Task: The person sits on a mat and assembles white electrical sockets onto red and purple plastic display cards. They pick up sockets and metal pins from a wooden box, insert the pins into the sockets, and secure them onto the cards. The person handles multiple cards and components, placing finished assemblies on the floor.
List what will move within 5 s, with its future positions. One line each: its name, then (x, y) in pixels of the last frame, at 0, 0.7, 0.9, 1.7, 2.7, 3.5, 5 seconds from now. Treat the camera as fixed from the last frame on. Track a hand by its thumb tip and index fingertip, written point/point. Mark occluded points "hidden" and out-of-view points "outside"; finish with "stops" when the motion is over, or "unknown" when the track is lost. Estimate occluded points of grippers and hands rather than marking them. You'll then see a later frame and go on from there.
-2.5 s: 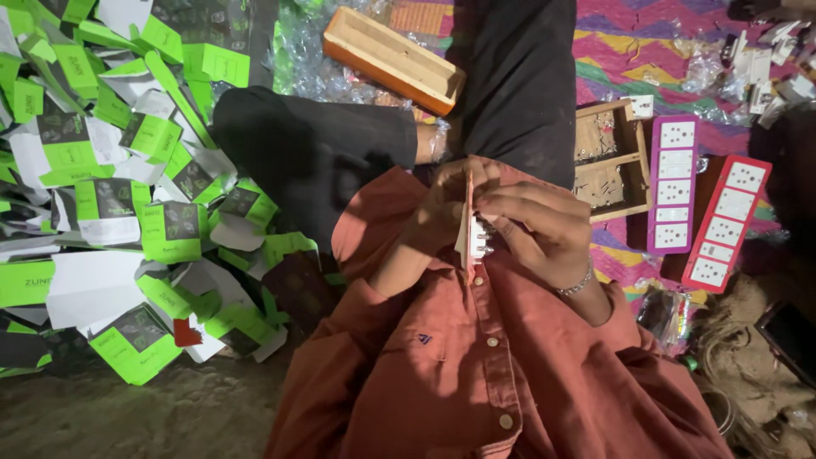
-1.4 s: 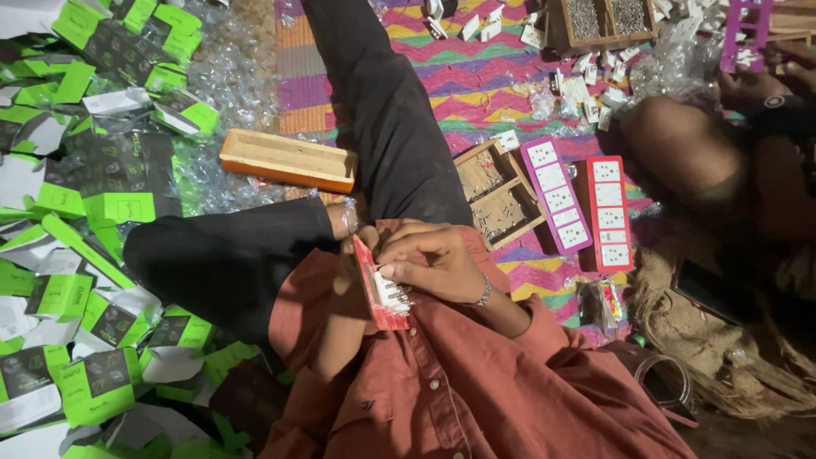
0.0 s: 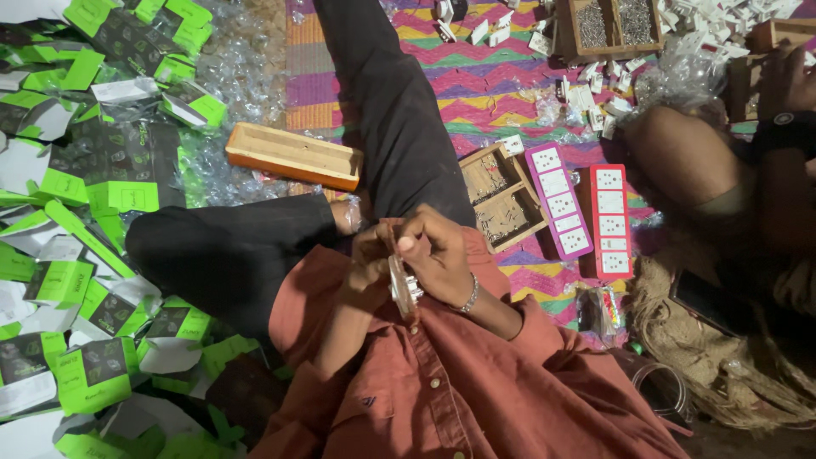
red socket mounting plate: (400, 280) (410, 276) (407, 278) (408, 277) (408, 274) (411, 276) (391, 229)
left hand: (390, 264)/(397, 253) (395, 264)/(400, 255) (397, 265)/(403, 257) (396, 263)/(397, 258) (395, 259)/(393, 260) (395, 263)/(392, 264) (372, 221)/(360, 203)
right hand: (404, 237)/(407, 245) (411, 239)/(396, 251) (412, 254)/(396, 255) (414, 255)/(397, 251) (404, 239)/(399, 246) (410, 254)/(403, 251) (492, 217)/(499, 224)

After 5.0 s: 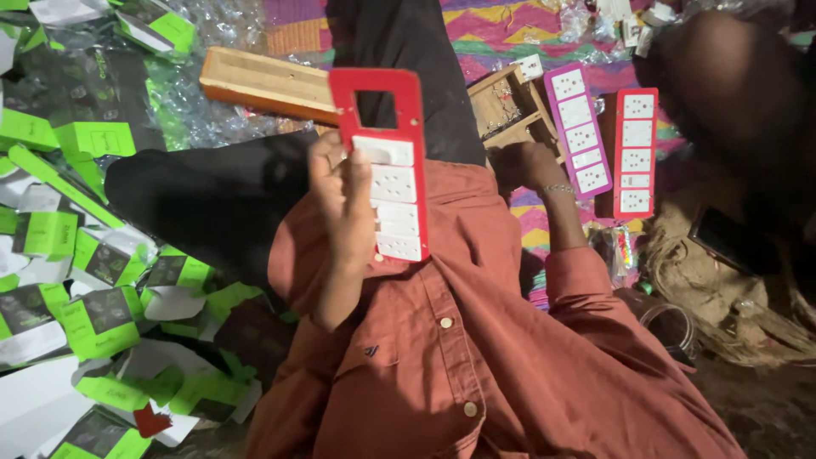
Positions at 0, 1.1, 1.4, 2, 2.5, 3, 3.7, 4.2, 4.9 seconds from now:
red socket mounting plate: (385, 168) (368, 128) (381, 132) (390, 141) (390, 146) (398, 143) (403, 146) (400, 157) (337, 180)
small metal screw: hidden hidden (489, 130) (415, 116) (414, 118) (420, 120) hidden hidden hidden
left hand: (363, 159)/(349, 138) (366, 114)/(352, 100) (382, 118)/(368, 104) (392, 126)/(377, 112) (395, 131)/(381, 122) (400, 126)/(388, 112) (412, 130)/(393, 114) (417, 147)/(388, 127) (327, 160)/(323, 136)
right hand: (502, 153)/(509, 160) (509, 148)/(515, 144) (500, 125)/(507, 105) (418, 120)/(422, 114) (419, 123)/(424, 113) (427, 115)/(438, 111) (428, 118)/(435, 105) (421, 140)/(423, 114) (485, 101)/(488, 107)

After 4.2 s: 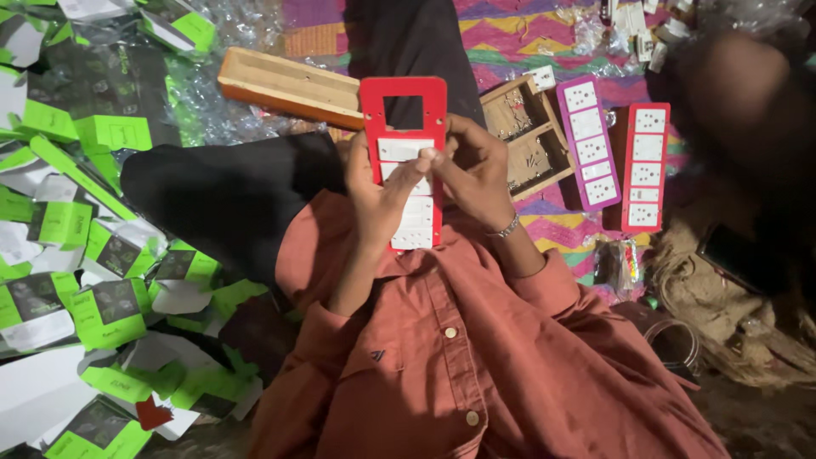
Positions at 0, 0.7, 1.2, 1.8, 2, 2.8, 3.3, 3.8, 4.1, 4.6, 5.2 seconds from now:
red socket mounting plate: (407, 167) (344, 186) (358, 188) (361, 196) (372, 204) (367, 200) (364, 200) (361, 198) (360, 202) (363, 201) (366, 201)
left hand: (424, 158)/(397, 137) (335, 167)/(332, 143) (324, 169)/(336, 148) (335, 186)/(346, 157) (342, 184)/(352, 157) (350, 191)/(351, 166) (344, 195)/(350, 166) (346, 197)/(355, 181) (346, 189)/(356, 182) (338, 189)/(357, 177) (346, 199)/(359, 174)
right hand: (428, 151)/(431, 125) (494, 113)/(497, 118) (486, 105)/(485, 109) (486, 105)/(481, 106) (487, 104)/(485, 109) (494, 130)/(494, 128) (501, 93)/(497, 85) (513, 88)/(513, 92) (522, 114)/(525, 103) (510, 95)/(506, 100) (513, 93)/(501, 87)

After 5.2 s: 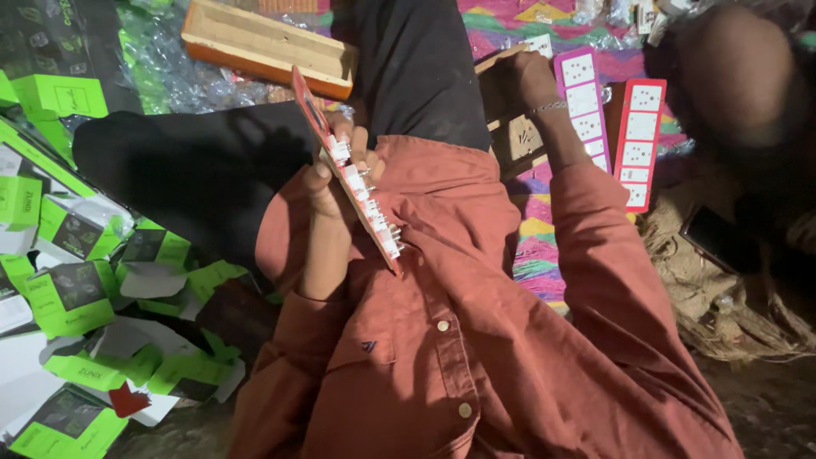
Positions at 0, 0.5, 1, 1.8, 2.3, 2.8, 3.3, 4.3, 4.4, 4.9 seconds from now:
red socket mounting plate: (348, 176) (354, 177) (351, 177) (356, 174) (366, 171) (369, 170) (371, 170) (352, 174) stops
left hand: (325, 173)/(340, 146) (325, 168)/(341, 142) (322, 168)/(340, 142) (328, 163)/(342, 134) (341, 154)/(354, 127) (347, 152)/(360, 123) (347, 152)/(359, 124) (346, 164)/(360, 141) (345, 162)/(360, 140) (347, 157)/(360, 135)
right hand: (504, 61)/(491, 54) (497, 58)/(495, 61) (499, 71)/(504, 66) (496, 73)/(503, 65) (404, 125)/(414, 118) (370, 152)/(374, 143) (367, 152)/(373, 142) (356, 158)/(350, 147) (358, 157)/(352, 146) (358, 155)/(355, 142)

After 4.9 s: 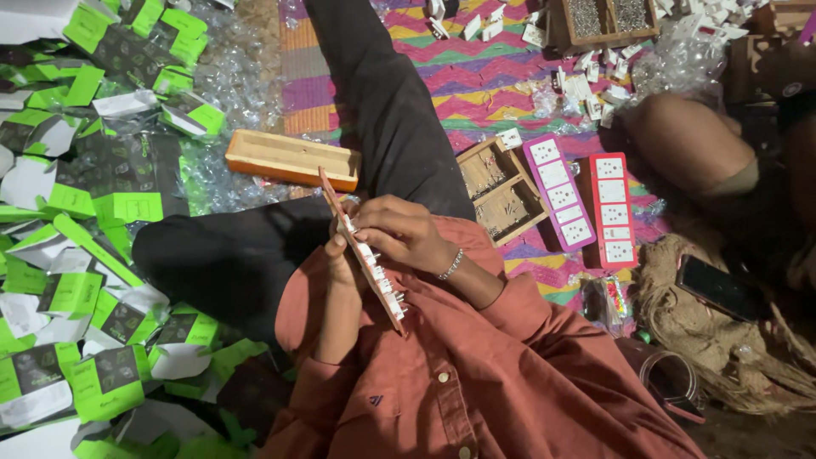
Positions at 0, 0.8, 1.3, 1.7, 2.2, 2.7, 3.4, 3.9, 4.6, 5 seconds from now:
red socket mounting plate: (362, 252) (367, 253) (367, 253) (372, 252) (374, 252) (378, 253) (381, 252) stops
left hand: (353, 239)/(364, 221) (355, 235)/(364, 219) (353, 234)/(363, 217) (356, 232)/(366, 216) (354, 234)/(372, 217) (359, 232)/(373, 219) (362, 232)/(372, 217) (367, 229)/(367, 217) stops
right hand: (360, 235)/(358, 225) (365, 235)/(362, 228) (365, 235)/(363, 225) (368, 220)/(369, 218) (372, 222)/(373, 220) (372, 221)/(377, 220) (376, 218)/(383, 221) (378, 213)/(382, 217) (384, 223)/(383, 218) (386, 209)/(387, 213)

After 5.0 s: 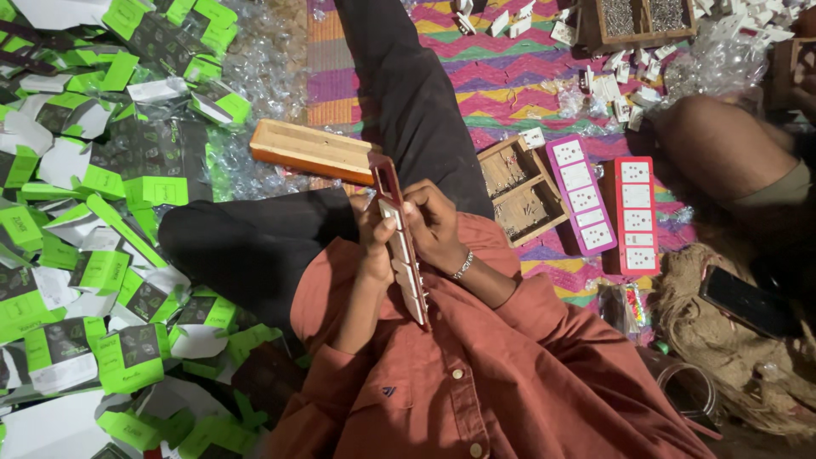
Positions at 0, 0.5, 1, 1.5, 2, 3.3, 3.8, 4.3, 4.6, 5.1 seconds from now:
red socket mounting plate: (402, 244) (400, 244) (395, 198) (401, 227) (414, 239) (386, 235) (382, 250) (376, 247) (390, 246) (394, 251)
white square socket: (533, 138) (533, 138) (533, 138) (533, 138) (529, 140) (447, 218) (447, 230) (438, 235) (443, 227) (448, 236)
left hand: (391, 219)/(391, 202) (387, 218)/(391, 206) (420, 191)/(390, 158) (419, 229)/(392, 185) (431, 255)/(403, 206) (406, 271)/(422, 190) (394, 300)/(423, 208) (399, 286)/(415, 200) (412, 275)/(417, 203) (442, 264)/(434, 223)
right hand: (406, 204)/(407, 208) (402, 202)/(401, 205) (429, 184)/(422, 190) (520, 204)/(527, 188) (537, 140)/(543, 129) (484, 232)/(469, 224) (473, 241)/(463, 218) (456, 228)/(450, 215) (444, 228)/(448, 199) (527, 192)/(528, 188)

